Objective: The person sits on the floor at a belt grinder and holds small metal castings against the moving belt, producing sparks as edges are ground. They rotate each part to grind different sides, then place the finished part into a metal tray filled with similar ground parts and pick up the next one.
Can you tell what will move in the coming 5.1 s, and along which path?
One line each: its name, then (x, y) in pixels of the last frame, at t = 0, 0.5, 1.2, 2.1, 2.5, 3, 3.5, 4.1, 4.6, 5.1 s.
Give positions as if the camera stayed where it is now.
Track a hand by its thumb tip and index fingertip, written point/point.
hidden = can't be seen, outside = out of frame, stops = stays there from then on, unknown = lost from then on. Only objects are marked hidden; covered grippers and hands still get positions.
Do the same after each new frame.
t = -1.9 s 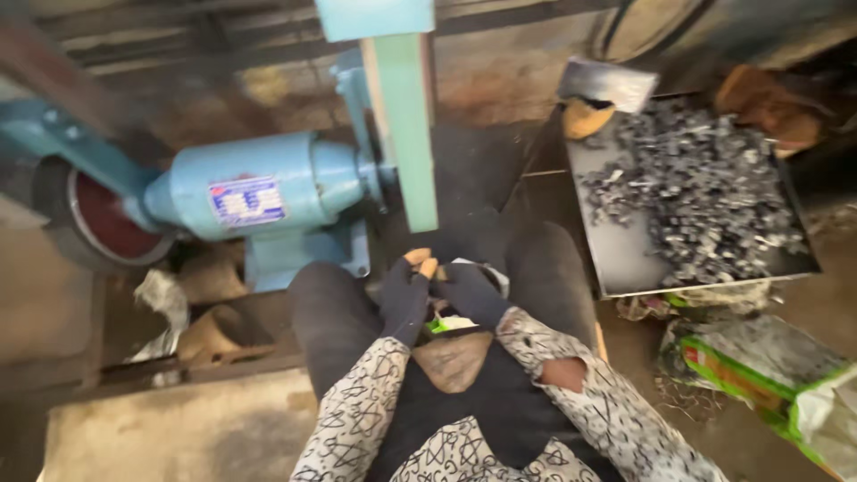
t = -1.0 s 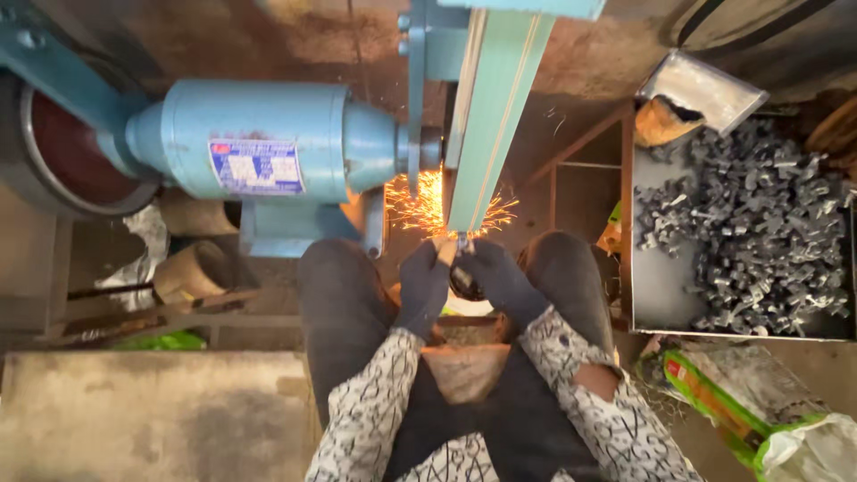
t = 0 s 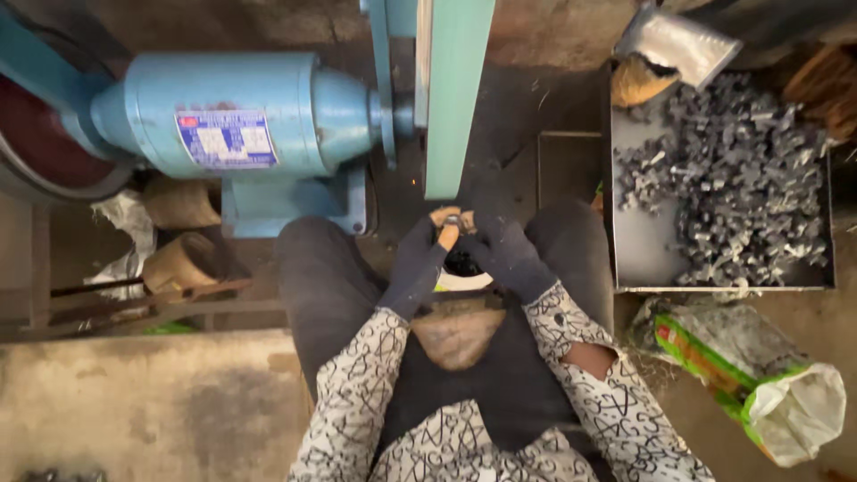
small metal casting: (454, 221) (444, 203) (449, 223) (458, 204) (469, 213) hidden hidden hidden hidden hidden
small metal casting: hidden hidden hidden hidden hidden hidden hidden (421, 241) (432, 212) (435, 215)
left hand: (451, 229)/(454, 215) (430, 210)/(439, 209) (428, 208)/(453, 219) (444, 215)/(448, 213) (460, 243)/(456, 238) (479, 262)/(467, 257) (469, 270)/(457, 264) (413, 220)/(420, 213) (422, 216)/(433, 214) (423, 225)/(431, 218)
right hand: (464, 235)/(460, 218) (452, 212)/(451, 221) (470, 234)/(467, 215) (464, 204)/(458, 204) (515, 205)/(524, 186) (638, 142)/(650, 126) (619, 167)/(641, 158) (435, 249)/(438, 251) (432, 228)/(430, 237) (436, 235)/(432, 224)

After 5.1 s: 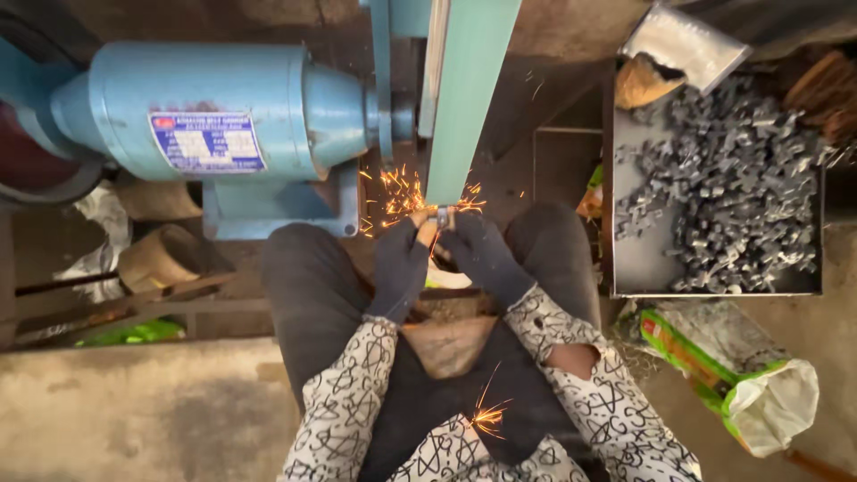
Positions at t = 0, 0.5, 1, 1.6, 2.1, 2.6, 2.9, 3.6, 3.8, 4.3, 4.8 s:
small metal casting: (443, 217) (452, 210) (449, 221) (462, 213) (455, 229) (454, 209) (465, 200) hidden hidden hidden hidden
small metal casting: hidden hidden hidden hidden hidden hidden hidden (618, 148) (437, 248) (439, 227) (441, 214)
left hand: (431, 228)/(439, 220) (439, 226)/(434, 221) (446, 225)/(451, 213) (449, 219)/(445, 214) (442, 234)/(436, 219) (446, 220)/(446, 215) (447, 217)/(451, 224) (480, 242)/(486, 254) (428, 221)/(447, 221) (425, 222)/(433, 214) (426, 222)/(429, 215)
right hand: (444, 238)/(440, 226) (452, 222)/(446, 216) (454, 237)/(440, 230) (472, 223)/(464, 217) (459, 238)/(455, 236) (465, 211)/(458, 210) (472, 206)/(463, 203) (606, 158)/(613, 144) (451, 267)/(455, 235) (436, 248)/(431, 255) (439, 236)/(441, 236)

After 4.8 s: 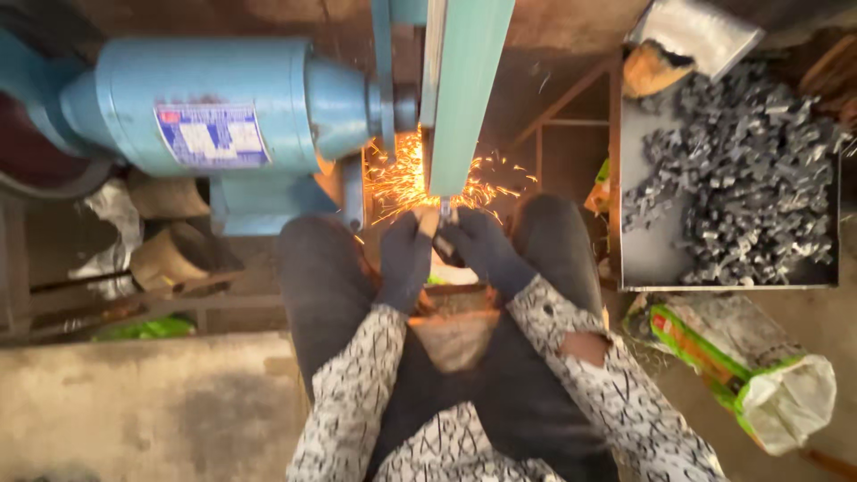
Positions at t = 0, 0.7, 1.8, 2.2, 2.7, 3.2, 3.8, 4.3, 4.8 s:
small metal casting: (446, 208) (457, 203) (469, 206) (464, 220) (457, 199) (474, 210) hidden hidden hidden
left hand: (431, 215)/(433, 209) (445, 219)/(444, 213) (450, 213)/(448, 215) (447, 222)/(449, 216) (443, 208)/(446, 209) (448, 234)/(450, 216) (468, 220)/(481, 224) (426, 215)/(434, 204) (434, 215)/(442, 210)
right hand: (444, 229)/(445, 230) (460, 218)/(452, 209) (475, 215)/(467, 207) (475, 236)/(473, 206) (463, 203)/(458, 204) (501, 220)/(494, 199) (553, 200)/(550, 178) (436, 242)/(432, 252) (445, 226)/(442, 230)

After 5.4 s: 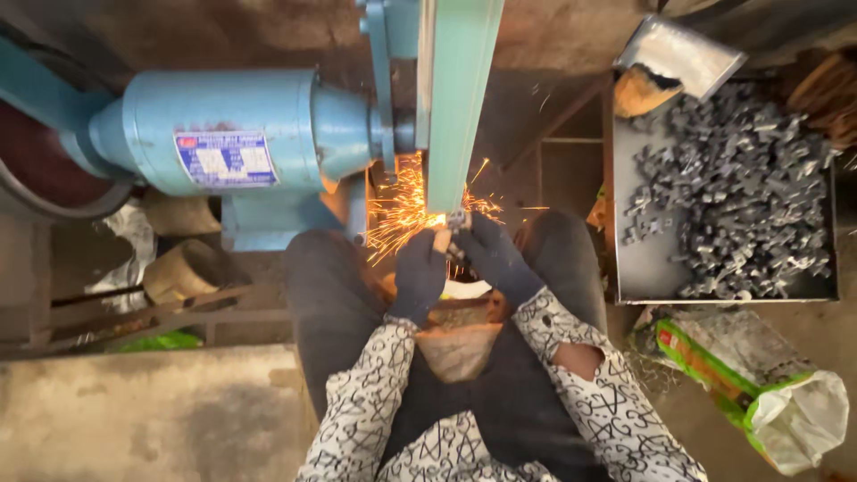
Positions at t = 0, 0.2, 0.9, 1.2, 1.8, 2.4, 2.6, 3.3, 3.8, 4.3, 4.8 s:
small metal casting: hidden hidden hidden hidden hidden hidden hidden hidden (429, 244) (445, 219) (445, 225)
left hand: (445, 232)/(442, 231) (447, 239)/(445, 237) (434, 222)/(439, 221) (449, 231)/(447, 227) (440, 238)/(436, 222) (449, 222)/(452, 218) (453, 225)/(451, 224) (476, 248)/(480, 242) (422, 232)/(423, 217) (435, 225)/(436, 227) (435, 233)/(440, 224)
right hand: (460, 234)/(453, 225) (466, 231)/(463, 224) (457, 224)/(451, 220) (476, 224)/(468, 223) (457, 243)/(450, 245) (470, 216)/(461, 218) (474, 222)/(467, 227) (551, 237)/(552, 227) (445, 263)/(441, 265) (449, 237)/(439, 238) (445, 243)/(443, 237)

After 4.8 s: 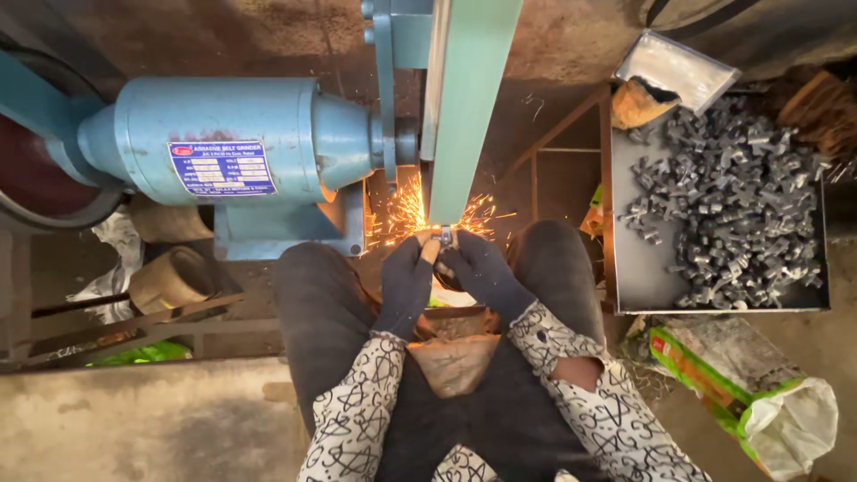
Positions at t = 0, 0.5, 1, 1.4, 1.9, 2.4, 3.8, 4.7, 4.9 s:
small metal casting: (445, 236) (450, 227) (449, 240) (445, 229) (463, 229) (456, 241) hidden hidden hidden
left hand: (434, 244)/(440, 235) (437, 243)/(439, 242) (441, 246)/(443, 231) (432, 231)/(440, 234) (454, 233)/(450, 236) (439, 250)/(438, 234) (488, 288)/(477, 280) (425, 245)/(438, 237) (426, 236)/(435, 225)
right hand: (445, 254)/(442, 248) (454, 238)/(457, 242) (457, 255)/(461, 244) (456, 235)/(448, 233) (472, 241)/(472, 242) (459, 253)/(452, 251) (618, 207)/(639, 185) (445, 271)/(441, 276) (431, 267)/(428, 274)

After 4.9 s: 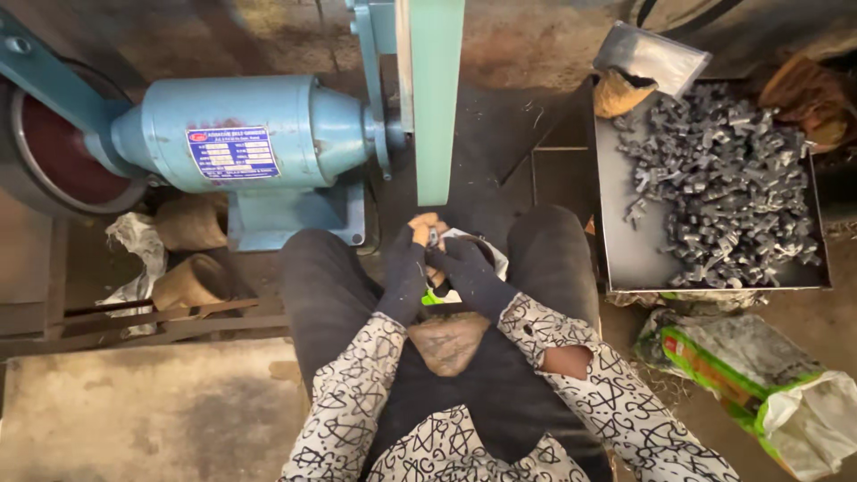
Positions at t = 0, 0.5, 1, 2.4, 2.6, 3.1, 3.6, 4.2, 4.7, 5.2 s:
small metal casting: (434, 237) (438, 224) (446, 220) (453, 222) (460, 222) (453, 234) (448, 217) (457, 222) hidden hidden
left hand: (421, 225)/(431, 216) (431, 226)/(439, 227) (432, 231)/(436, 221) (432, 235)/(434, 231) (441, 242)/(437, 241) (439, 239)/(437, 225) (437, 223)/(436, 223) (448, 236)/(451, 236) (483, 275)/(477, 270) (413, 230)/(420, 220)
right hand: (427, 254)/(425, 262) (435, 239)/(433, 245) (445, 239)/(444, 236) (456, 233)/(454, 236) (467, 229)/(460, 227) (455, 247)/(451, 245) (451, 220)/(448, 224) (469, 225)/(469, 224) (615, 202)/(631, 197) (445, 255)/(452, 249)

